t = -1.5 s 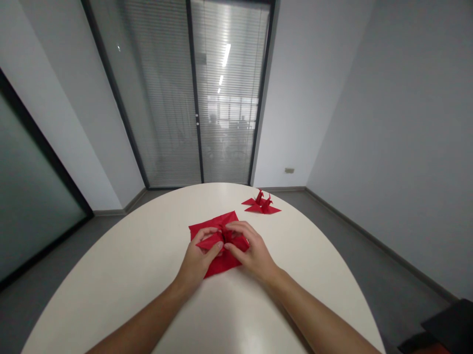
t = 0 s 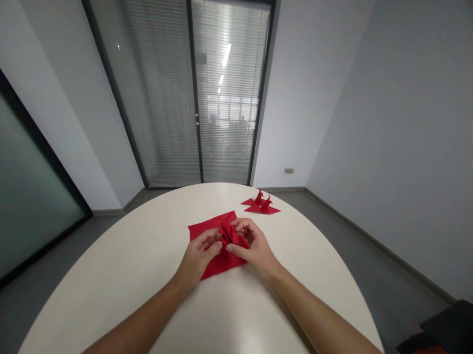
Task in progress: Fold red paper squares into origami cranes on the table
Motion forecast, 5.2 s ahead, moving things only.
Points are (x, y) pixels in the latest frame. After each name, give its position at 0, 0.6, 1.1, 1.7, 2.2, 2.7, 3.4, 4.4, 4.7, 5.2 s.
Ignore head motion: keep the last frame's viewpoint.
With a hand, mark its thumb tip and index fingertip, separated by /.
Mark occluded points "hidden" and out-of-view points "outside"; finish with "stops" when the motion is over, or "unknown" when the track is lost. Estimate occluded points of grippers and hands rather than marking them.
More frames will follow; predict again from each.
red folded origami paper: (228, 235) (221, 236) (222, 239) (221, 243) (222, 237) (222, 237) (221, 239) (221, 244) stops
left hand: (222, 241)/(220, 236) (218, 236)/(213, 235) (215, 234)/(212, 233) (218, 236)/(208, 235) (220, 239)/(217, 236) (215, 236)/(213, 228) (221, 238)/(215, 233) (224, 246)/(219, 237) (219, 241)/(214, 234) (223, 244)/(217, 241)
right hand: (227, 247)/(239, 235) (227, 241)/(224, 243) (230, 237)/(229, 235) (225, 246)/(224, 240) (230, 237)/(227, 228) (228, 242)/(225, 233) (234, 243)/(222, 238) (228, 247)/(224, 242) (229, 247)/(226, 245) (228, 252)/(229, 243)

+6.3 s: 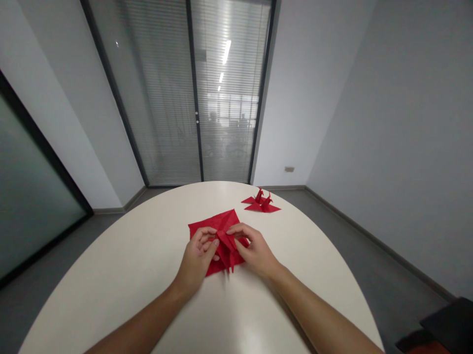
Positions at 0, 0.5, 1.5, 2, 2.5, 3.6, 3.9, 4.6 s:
red folded origami paper: (226, 247) (226, 246) (215, 235) (220, 232) (220, 240) stops
left hand: (221, 239)/(216, 234) (226, 245)/(222, 242) (216, 235)/(213, 237) (217, 236)/(212, 235) (218, 236)/(213, 241) (228, 246)/(222, 241) (225, 244)/(218, 239) (224, 241)/(218, 242)
right hand: (233, 241)/(227, 235) (228, 233)/(230, 229) (220, 249)/(221, 241) (223, 245)/(222, 238) (227, 238)/(228, 226) (229, 236)/(236, 229) (231, 232)/(235, 229) (226, 242)/(225, 234)

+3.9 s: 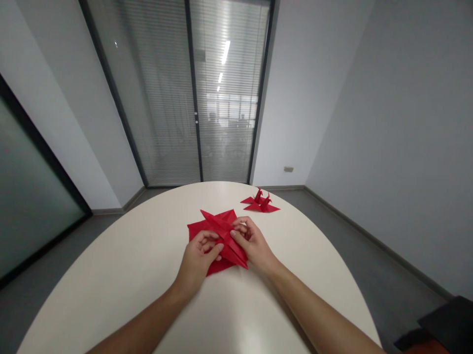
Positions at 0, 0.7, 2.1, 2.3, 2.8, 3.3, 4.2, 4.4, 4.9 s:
red folded origami paper: (224, 240) (221, 240) (224, 235) (225, 237) (228, 238) (224, 238) (218, 235) (217, 233) (217, 239)
left hand: (225, 244)/(218, 239) (223, 240)/(217, 242) (218, 237)/(216, 231) (216, 237)/(217, 236) (226, 244)/(223, 237) (225, 243)/(223, 239) (224, 239)/(216, 241) (223, 237)/(217, 237) (216, 235)/(217, 230)
right hand: (231, 232)/(234, 228) (225, 242)/(224, 234) (236, 228)/(234, 229) (237, 229)/(232, 228) (239, 227)/(240, 228) (236, 229)/(233, 228) (227, 240)/(224, 228) (224, 248)/(222, 222) (238, 244)/(221, 235)

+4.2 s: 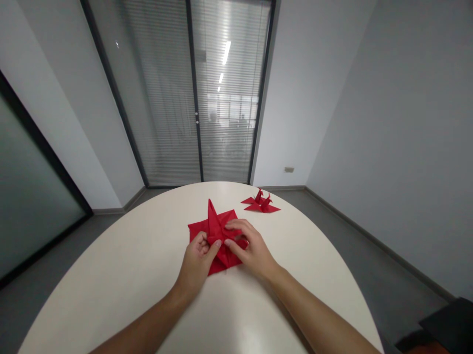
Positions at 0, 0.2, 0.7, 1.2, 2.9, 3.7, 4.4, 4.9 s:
left hand: (224, 240)/(216, 242) (223, 238)/(217, 238) (216, 236)/(217, 231) (214, 238)/(211, 233) unknown
right hand: (227, 241)/(224, 229) (224, 249)/(222, 223) (238, 245)/(221, 237) (237, 243)/(227, 233) (216, 253)/(212, 237) (229, 234)/(229, 234) (228, 244)/(227, 238) (226, 239)/(229, 234)

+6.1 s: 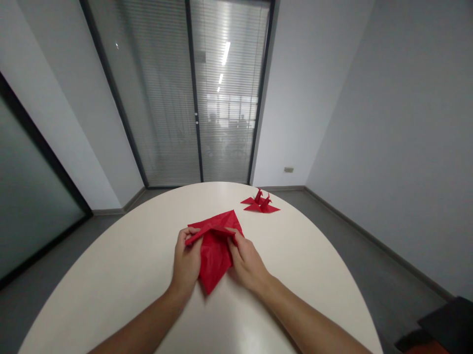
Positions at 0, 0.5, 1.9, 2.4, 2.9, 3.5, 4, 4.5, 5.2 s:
red folded origami paper: (214, 252) (217, 253) (212, 256) (206, 253) (206, 259) (219, 253) (219, 249) (214, 248) (214, 245)
right hand: (231, 240)/(218, 230) (237, 247)/(220, 228) (230, 241)/(223, 236) (225, 242)/(223, 241) (219, 254)/(226, 244) (232, 233)/(232, 233) (233, 240)/(237, 234) (221, 265)/(215, 239) (239, 247)/(231, 254)

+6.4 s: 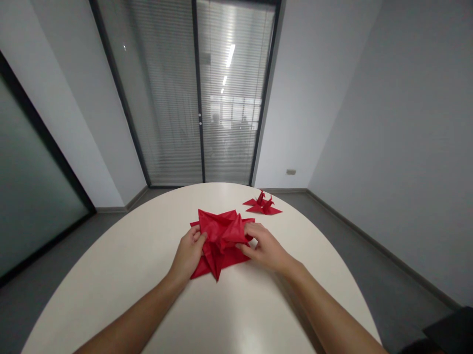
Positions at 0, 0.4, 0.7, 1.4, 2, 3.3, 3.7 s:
red folded origami paper: (222, 237) (221, 240) (223, 245) (221, 236) (216, 240) (216, 229) (219, 228)
flat red paper square: (232, 258) (232, 258) (232, 258) (204, 221) (209, 215) hidden hidden
left hand: (210, 230)/(209, 228) (210, 229)/(209, 223) (211, 237)/(211, 228) (215, 243)/(211, 229) (205, 237)/(208, 234) (197, 228)/(195, 219) (213, 240)/(216, 227)
right hand: (239, 246)/(242, 246) (235, 256)/(234, 252) (232, 259)/(228, 251) (235, 257)/(229, 253) (227, 266)/(219, 261) (229, 248)/(229, 230) (229, 249)/(229, 228)

